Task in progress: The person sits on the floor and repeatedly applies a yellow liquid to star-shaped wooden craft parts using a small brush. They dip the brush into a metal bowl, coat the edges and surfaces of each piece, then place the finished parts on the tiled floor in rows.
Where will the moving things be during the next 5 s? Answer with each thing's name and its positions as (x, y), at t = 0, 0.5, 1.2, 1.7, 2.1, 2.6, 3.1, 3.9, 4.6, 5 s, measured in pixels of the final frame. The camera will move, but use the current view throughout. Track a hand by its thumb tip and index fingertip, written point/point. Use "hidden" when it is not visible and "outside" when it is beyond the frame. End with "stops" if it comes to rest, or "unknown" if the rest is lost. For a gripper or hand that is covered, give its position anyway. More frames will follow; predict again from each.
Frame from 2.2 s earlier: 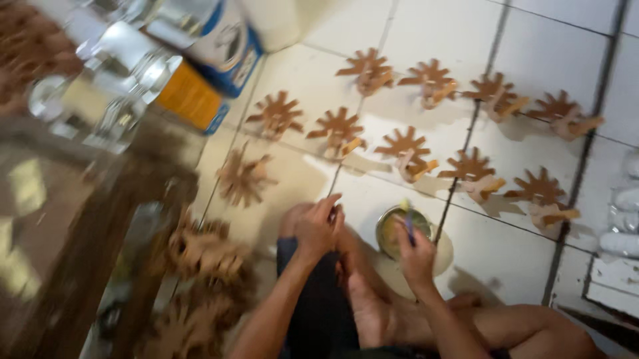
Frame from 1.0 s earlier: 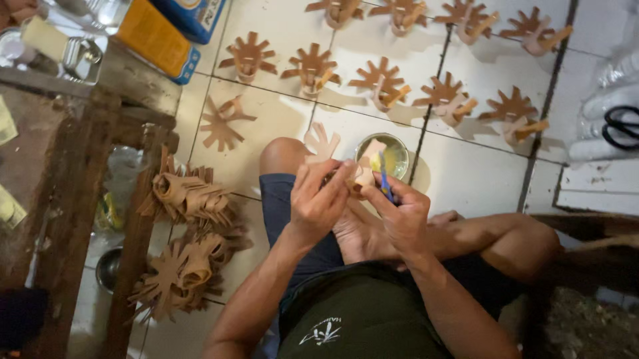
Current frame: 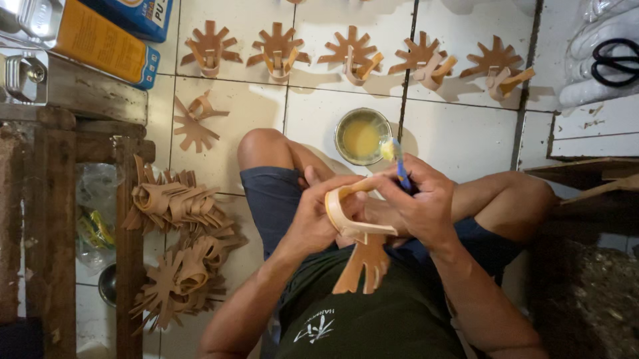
blue toothbrush with yellow head: (400, 170) (385, 184) (390, 144) (380, 140) (503, 137) (416, 162) (432, 140) (406, 159) (424, 176) (439, 159)
tan star-shaped piece with looped strap: (359, 231) (355, 229) (334, 220) (298, 196) (325, 197) (346, 209) (355, 214) (366, 210) (359, 214) (356, 210)
left hand: (360, 199)/(366, 183) (359, 188)/(361, 185) (322, 172)/(327, 172) (270, 167)/(279, 156) (320, 159)/(326, 153) (352, 167)/(361, 153) (363, 190)/(366, 166) (364, 211)/(377, 199) (353, 208)/(370, 188) (354, 222)/(367, 192)
right hand: (374, 181)/(381, 179) (372, 213)/(378, 180) (400, 158)/(396, 141) (386, 147)/(387, 145) (512, 159)/(511, 147) (423, 172)/(420, 157) (443, 158)/(441, 141) (406, 185)/(402, 168) (435, 187)/(429, 169) (453, 171)/(448, 159)

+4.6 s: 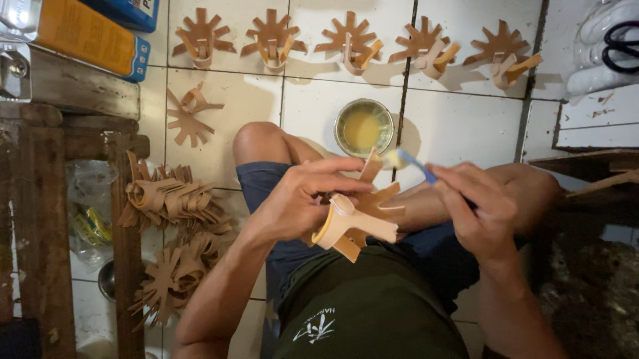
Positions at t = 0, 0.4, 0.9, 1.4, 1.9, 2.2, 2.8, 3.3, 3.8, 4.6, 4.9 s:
blue toothbrush with yellow head: (424, 172) (440, 154) (422, 165) (439, 169) (416, 167) (425, 155) (376, 129) (447, 137) (410, 163) (462, 150) (421, 158)
tan star-shaped piece with looped strap: (356, 211) (354, 207) (350, 204) (335, 199) (342, 204) (350, 195) (306, 181) (309, 183) (337, 192) (330, 183) (340, 182)
left hand: (351, 206)/(368, 185) (352, 221)/(364, 189) (352, 226)/(365, 183) (330, 196)/(347, 187) (334, 202)/(356, 197) (351, 200)/(361, 182) (312, 195)/(315, 179) (317, 185)/(323, 167) (351, 198)/(364, 171) (341, 182)/(346, 148) (349, 183)/(353, 150)
right hand: (435, 183)/(429, 165) (455, 166)/(450, 153) (437, 180)/(429, 162) (456, 176)/(449, 162) (442, 180)/(432, 164) (409, 169)/(408, 171) (380, 131)/(377, 127) (454, 141)/(453, 137) (429, 175)/(422, 159) (470, 163)/(461, 161) (436, 175)/(429, 159)

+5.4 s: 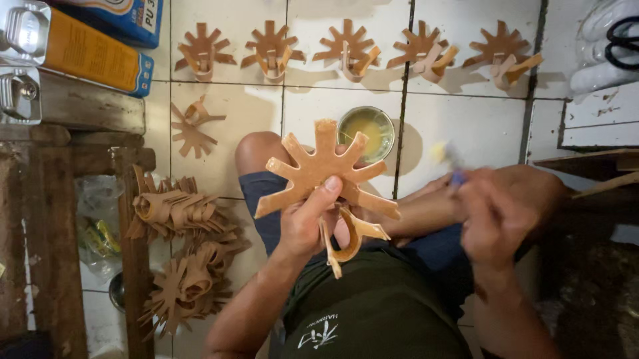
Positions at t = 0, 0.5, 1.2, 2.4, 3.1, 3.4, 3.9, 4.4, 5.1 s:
blue toothbrush with yellow head: (454, 173) (423, 162) (425, 177) (425, 154) (351, 160) (387, 130) (405, 132) (344, 55) outside
tan star-shaped piece with looped strap: (329, 184) (339, 182) (326, 167) (288, 177) (275, 118) (319, 81) (344, 68) outside outside
left hand: (333, 180)/(346, 152) (344, 181)/(351, 149) (330, 163)/(358, 179) (339, 185)/(331, 177) (281, 149)/(287, 126) (212, 20)/outside unknown
right hand: (465, 182)/(456, 181) (445, 180)/(434, 167) (437, 190)/(433, 174) (442, 169)/(436, 158) (336, 163)/(337, 159) (369, 130)/(372, 133) (387, 130)/(392, 123) (327, 59)/(332, 64) outside

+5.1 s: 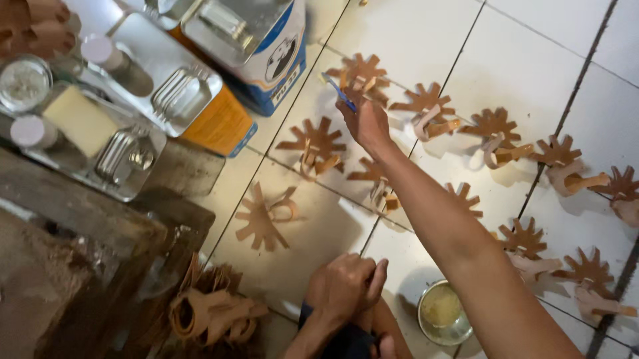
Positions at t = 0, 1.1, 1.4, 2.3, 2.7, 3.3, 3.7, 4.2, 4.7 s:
blue toothbrush with yellow head: (342, 95) (498, 347) (507, 349) outside outside outside outside outside outside
tan star-shaped piece with looped strap: (361, 82) (373, 133) (373, 133) hidden hidden hidden hidden hidden hidden
left hand: (384, 264)/(369, 279) (269, 286)/(265, 273) outside/(178, 348) outside outside outside outside outside outside
right hand: (336, 103)/(340, 91) (482, 345)/(473, 342) (492, 346)/(481, 339) outside outside outside outside outside outside

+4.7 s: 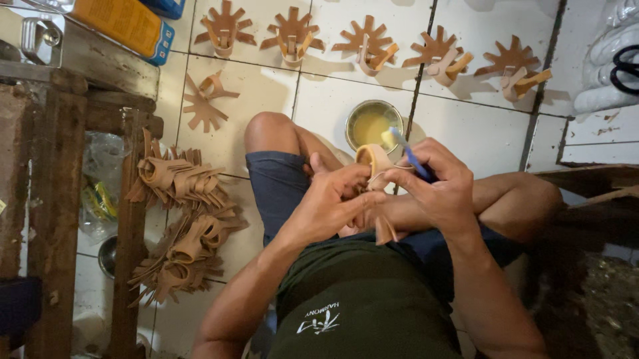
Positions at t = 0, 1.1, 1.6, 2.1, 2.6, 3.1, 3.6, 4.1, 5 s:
blue toothbrush with yellow head: (411, 158) (446, 162) (394, 125) (416, 141) (467, 155) (439, 171) (409, 182) (407, 178) (415, 180)
tan star-shaped piece with looped strap: (377, 182) (413, 175) (327, 150) (321, 155) (397, 191) (420, 207) (381, 205) (360, 198) (362, 200)
left hand: (379, 198)/(381, 179) (370, 186)/(371, 151) (317, 163)/(314, 149) (318, 168)/(320, 153) (375, 179)/(385, 166) (393, 190)/(400, 174) (378, 171)/(374, 181) (355, 170)/(360, 167) (361, 177)/(366, 158)
right hand: (385, 172)/(400, 163) (417, 175)/(420, 173) (398, 131)/(394, 131) (434, 154)/(433, 149) (442, 169)/(437, 162) (410, 170)/(415, 174) (392, 203)/(396, 176) (421, 192)/(415, 173) (437, 187)/(430, 180)

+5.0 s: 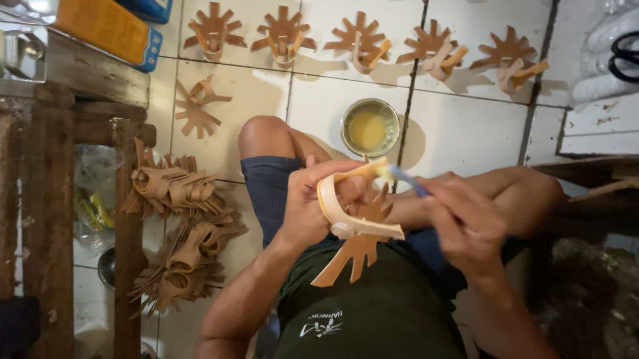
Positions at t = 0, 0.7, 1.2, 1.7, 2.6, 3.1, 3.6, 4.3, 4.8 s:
blue toothbrush with yellow head: (413, 183) (425, 179) (434, 177) (432, 181) (383, 130) (493, 158) (424, 160) (448, 166) (418, 177)
tan star-shaped piece with looped strap: (356, 221) (370, 210) (369, 216) (359, 208) (323, 196) (360, 192) (359, 198) (384, 199) (355, 208)
left hand: (358, 182)/(362, 163) (357, 205)/(376, 189) (357, 211)/(375, 195) (359, 234)/(372, 189) (332, 202)/(337, 188) (364, 197)/(374, 179) (363, 206)/(374, 186) stops
right hand: (435, 191)/(428, 183) (441, 188)/(437, 172) (442, 184)/(435, 169) (451, 185)/(445, 173) (389, 137)/(390, 138) (507, 174)/(507, 164) (445, 175)/(443, 159) (419, 180)/(420, 179) (432, 188)/(425, 168)

